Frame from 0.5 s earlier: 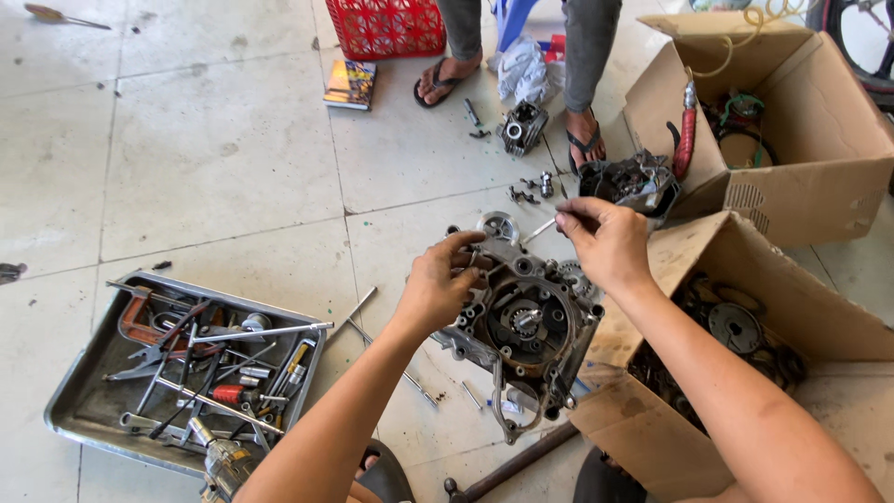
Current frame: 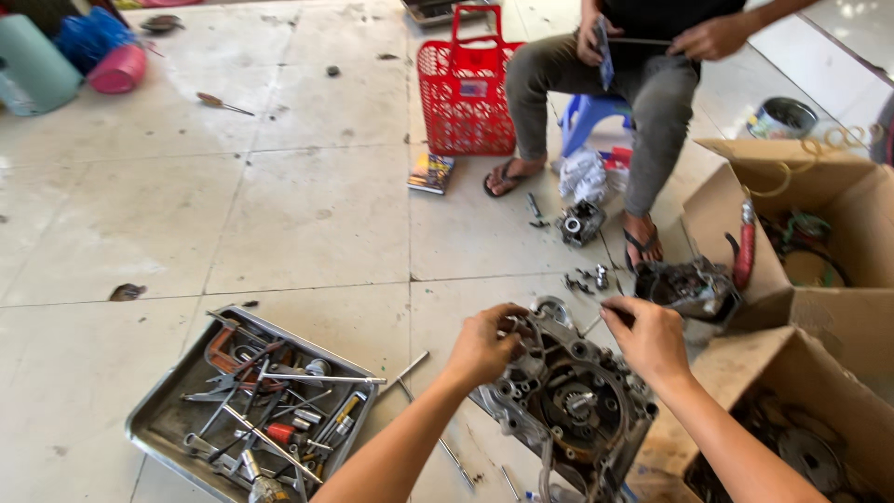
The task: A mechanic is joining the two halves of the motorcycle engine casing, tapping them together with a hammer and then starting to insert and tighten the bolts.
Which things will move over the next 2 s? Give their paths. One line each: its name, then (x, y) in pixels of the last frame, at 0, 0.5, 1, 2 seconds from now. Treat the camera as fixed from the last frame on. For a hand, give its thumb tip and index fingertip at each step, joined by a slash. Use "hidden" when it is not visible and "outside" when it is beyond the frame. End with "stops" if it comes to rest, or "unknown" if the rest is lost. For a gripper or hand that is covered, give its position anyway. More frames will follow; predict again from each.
left hand: (516, 346)/(528, 321) (518, 344)/(532, 326) (525, 351)/(539, 337) (563, 346)/(559, 348)
right hand: (603, 320)/(599, 313) (580, 342)/(590, 338) (580, 343)/(589, 347) outside

